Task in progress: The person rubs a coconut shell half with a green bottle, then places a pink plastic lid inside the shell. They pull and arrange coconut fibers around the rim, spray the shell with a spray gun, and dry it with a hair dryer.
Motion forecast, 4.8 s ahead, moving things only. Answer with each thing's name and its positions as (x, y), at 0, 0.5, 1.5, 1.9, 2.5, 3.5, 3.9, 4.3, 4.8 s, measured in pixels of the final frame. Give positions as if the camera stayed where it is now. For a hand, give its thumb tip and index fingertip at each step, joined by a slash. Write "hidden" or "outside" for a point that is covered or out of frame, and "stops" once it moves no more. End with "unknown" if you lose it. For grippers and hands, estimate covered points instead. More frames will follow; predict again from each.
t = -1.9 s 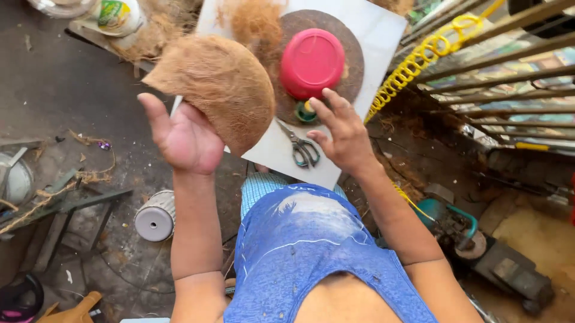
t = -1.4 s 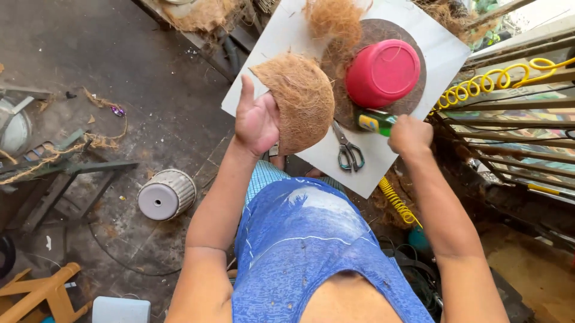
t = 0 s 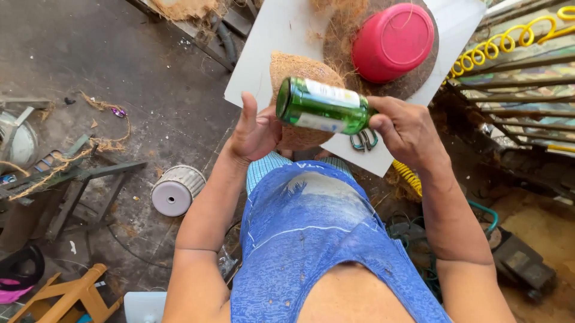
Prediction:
brown coconut fiber shell: (304, 90) (308, 113) (320, 106) (312, 98) (323, 99) (312, 88) (319, 88) (325, 73) (315, 70)
green glass bottle: (328, 108) (337, 72) (397, 69) (365, 117) (417, 106) (379, 70) (352, 83) (392, 65) (388, 83)
left hand: (237, 94)/(315, 99) (265, 95)/(310, 90) (278, 100)/(308, 95) (271, 88)/(308, 76) (271, 89)/(300, 74) (259, 76)/(310, 66) (306, 104)/(327, 90) (305, 94)/(322, 70) (281, 73)/(300, 59)
right hand: (370, 115)/(360, 100) (375, 91)/(366, 100) (430, 92)/(400, 114) (388, 146)/(386, 140) (433, 137)/(401, 130) (392, 111)/(393, 93) (358, 133)/(367, 105) (400, 102)/(410, 76) (378, 126)/(398, 98)

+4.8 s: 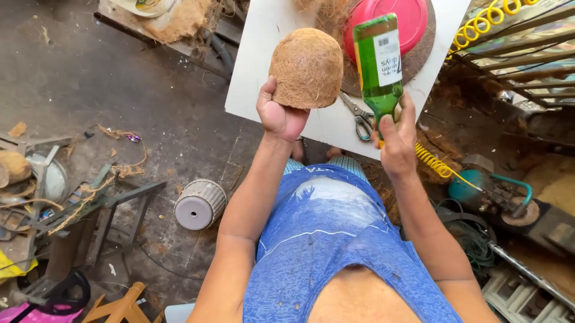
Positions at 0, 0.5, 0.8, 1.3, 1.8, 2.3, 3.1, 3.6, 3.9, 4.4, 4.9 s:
brown coconut fiber shell: (306, 69) (284, 56) (301, 58) (306, 61) (294, 79) (317, 86) (300, 74) (314, 84) (308, 90) (304, 95) (311, 71)
green glass bottle: (380, 72) (324, 75) (389, 42) (346, 43) (321, 57) (316, 35) (349, 84) (319, 124) (346, 67) (344, 72) (311, 123)
left hand: (273, 78)/(290, 61) (281, 70)/(296, 53) (272, 66)/(290, 50) (292, 72)/(316, 63) (298, 74)/(328, 76) (306, 78)/(327, 75) (270, 80)/(290, 71) (280, 86)/(300, 78) (276, 83)/(300, 77) (269, 88)/(290, 80) (268, 77)/(284, 70)
right hand: (376, 117)/(393, 85) (322, 124)/(352, 81) (357, 98)/(371, 79) (322, 99)/(336, 69) (325, 92)/(352, 80) (322, 72)/(347, 58) (347, 125)/(359, 104) (346, 130)/(350, 107) (370, 98)/(362, 113) (366, 103)/(362, 112) (338, 134)/(341, 107)

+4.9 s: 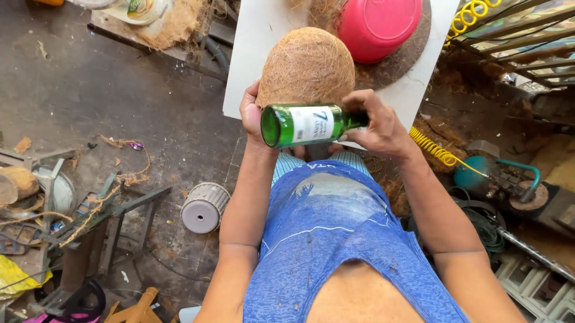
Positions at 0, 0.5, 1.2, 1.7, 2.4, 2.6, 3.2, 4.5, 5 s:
brown coconut fiber shell: (307, 72) (300, 67) (291, 74) (296, 81) (273, 64) (283, 40) (276, 53) (324, 60) (316, 62)
green glass bottle: (310, 124) (377, 44) (351, 46) (363, 44) (326, 56) (311, 96) (325, 50) (386, 8) (359, 19)
left hand: (264, 80)/(280, 72) (253, 87)/(275, 66) (248, 86)/(268, 69) (250, 97)/(276, 66) (267, 81)/(293, 54) (255, 59)/(293, 59) (282, 68)/(287, 47) (302, 68)/(284, 54) (295, 75)/(261, 50)
right hand: (337, 133)/(339, 106) (411, 74)/(378, 74) (366, 108)/(381, 61) (400, 85)/(395, 48) (356, 112)/(353, 75) (341, 142)/(336, 107) (336, 108)/(355, 64) (342, 65)/(359, 48) (348, 80)/(357, 48)

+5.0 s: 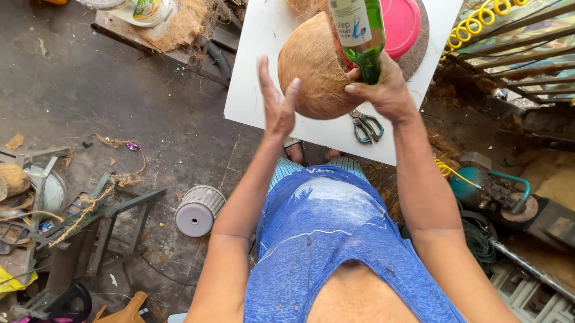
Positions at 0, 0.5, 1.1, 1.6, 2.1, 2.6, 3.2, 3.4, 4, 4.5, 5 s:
brown coconut fiber shell: (316, 68) (321, 118) (293, 101) (304, 88) (297, 91) (310, 81) (319, 89) (287, 85) (307, 91) (290, 87) (292, 85)
green glass bottle: (359, 29) (331, 44) (323, 86) (347, 65) (348, 67) (313, 99) (307, 106) (334, 96) (362, 82) (347, 78) (319, 101)
left hand: (296, 80)/(262, 55) (314, 127)/(308, 119) (312, 116)/(313, 92) (316, 112)/(312, 84) (302, 113)/(296, 90) (311, 123)/(310, 109) (288, 108)/(295, 108) (278, 94)/(290, 83) (280, 91)/(301, 81) (277, 93)/(289, 80) (268, 87)/(298, 94)
right hand: (347, 86)/(356, 56) (353, 86)/(368, 69) (331, 119)/(345, 84) (350, 109)/(366, 75) (358, 103)/(376, 74) (332, 141)/(329, 117) (332, 144)/(318, 133) (345, 144)/(367, 103) (383, 105)/(361, 118) (361, 109)/(363, 95) (336, 143)/(343, 95)

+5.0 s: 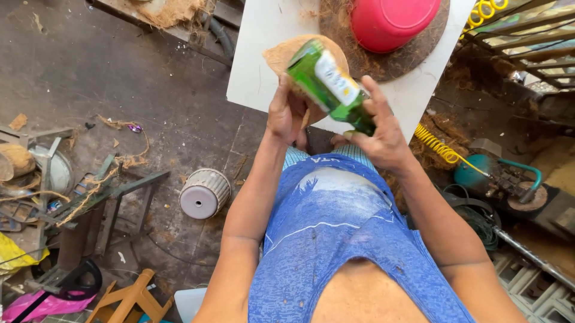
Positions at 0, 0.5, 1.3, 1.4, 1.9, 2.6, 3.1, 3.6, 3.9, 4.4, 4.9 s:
brown coconut fiber shell: (301, 67) (340, 64) (330, 50) (319, 41) (333, 39) (294, 66) (302, 59) (304, 59) (324, 65) (332, 58) (380, 69)
green glass bottle: (330, 85) (310, 75) (317, 87) (342, 83) (317, 79) (348, 52) (362, 53) (344, 68) (322, 81) (437, 32) (476, 25)
left hand: (275, 70)/(307, 77) (294, 92)/(308, 79) (300, 85)/(314, 72) (290, 83)/(305, 67) (292, 78)/(310, 66) (271, 83)/(277, 46) (250, 62)/(294, 43) (261, 59)/(292, 40) (269, 64)/(299, 50) (295, 69)/(301, 50) (330, 51)/(318, 48)
right hand: (345, 131)/(356, 80) (331, 127)/(320, 106) (341, 134)/(337, 108) (348, 130)/(363, 86) (349, 132)/(334, 107) (350, 97)/(374, 62) (356, 110)/(376, 68) (352, 117)/(366, 81) (340, 121)/(338, 97) (400, 85)/(409, 69) (430, 67)/(430, 60)

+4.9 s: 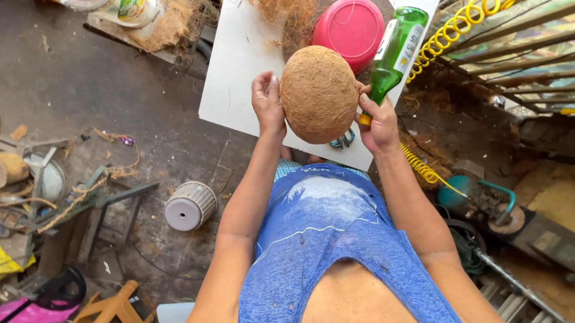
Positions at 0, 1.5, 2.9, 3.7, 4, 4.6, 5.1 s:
brown coconut fiber shell: (319, 94) (355, 76) (290, 60) (327, 60) (326, 62) (313, 87) (304, 125)
green glass bottle: (394, 58) (391, 21) (391, 36) (390, 14) (402, 12) (437, 24) (430, 3)
left hand: (275, 78)/(267, 74) (314, 85)/(303, 54) (284, 82)/(257, 81) (306, 88)/(283, 71) (315, 92)/(276, 68) (304, 107)/(267, 69) (294, 132)/(277, 95)
right hand: (359, 94)/(360, 87) (384, 59)/(379, 57) (387, 87)/(379, 79) (362, 50)/(370, 41) (359, 56)/(374, 46) (452, 32)/(466, 30) outside

